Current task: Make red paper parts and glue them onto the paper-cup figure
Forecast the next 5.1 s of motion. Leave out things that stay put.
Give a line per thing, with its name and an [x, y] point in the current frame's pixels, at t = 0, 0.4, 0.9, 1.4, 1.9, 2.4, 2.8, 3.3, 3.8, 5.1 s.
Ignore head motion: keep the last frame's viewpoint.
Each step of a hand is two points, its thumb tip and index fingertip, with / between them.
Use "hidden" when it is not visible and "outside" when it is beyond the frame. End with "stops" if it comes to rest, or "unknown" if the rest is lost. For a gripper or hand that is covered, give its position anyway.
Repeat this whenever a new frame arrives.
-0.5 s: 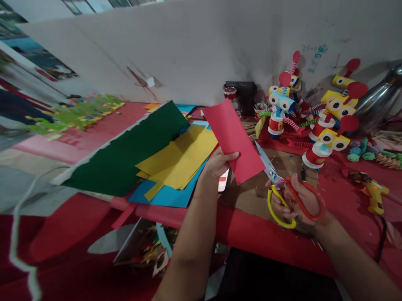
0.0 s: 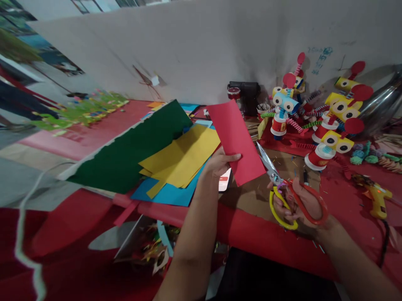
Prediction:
scissors with red and yellow handles: [279, 181] [280, 180] [280, 183] [281, 180] [288, 177] [286, 178] [289, 174] [291, 175] [280, 180] [277, 185]
red paper sheet: [236, 141] [236, 141] [234, 141] [241, 142] [234, 133] [255, 178] [260, 159] [265, 155] [223, 142] [227, 139]
left hand: [243, 157]/[241, 148] [244, 157]/[243, 148] [240, 158]/[239, 149] [248, 161]/[246, 150] [246, 153]/[243, 145] [245, 149]/[239, 141] [255, 151]/[254, 141] [271, 169]/[265, 153] [227, 144]/[220, 138] [231, 145]/[224, 135]
right hand: [291, 177]/[268, 189] [294, 175]/[269, 189] [294, 177]/[269, 190] [296, 172]/[274, 194] [297, 171]/[274, 180] [280, 187]/[276, 185] [276, 188]/[281, 180] [274, 183]/[280, 174] [283, 180]/[271, 185] [286, 179]/[264, 190]

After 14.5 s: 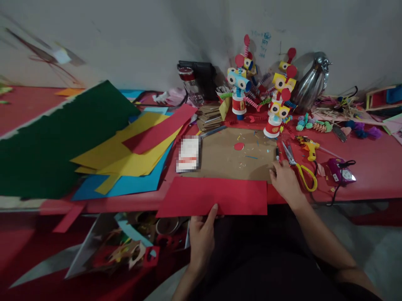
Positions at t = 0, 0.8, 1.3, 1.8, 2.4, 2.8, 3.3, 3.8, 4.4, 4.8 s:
red paper sheet: [215, 196] [229, 195] [229, 193] [230, 177] [233, 184] [232, 184] [229, 180] [226, 166] stops
smartphone with lit screen: [188, 154] [188, 154] [188, 154] [188, 154] [186, 153] [183, 145] [160, 134] [159, 137] stops
left hand: [218, 203]/[213, 202] [227, 203]/[220, 201] [206, 217]/[201, 214] [203, 205]/[213, 194] [198, 165]/[172, 157] [184, 160]/[166, 145] [165, 142]/[139, 135] [228, 179]/[235, 177] [206, 175]/[209, 179] [204, 172]/[201, 178]
right hand: [272, 170]/[271, 166] [249, 213]/[241, 193] [252, 205]/[236, 200] [259, 185]/[244, 183] [258, 189]/[245, 186] [260, 190]/[245, 187] [258, 187]/[246, 184] [245, 176]/[239, 174] [248, 170]/[250, 174] [253, 169]/[255, 173]

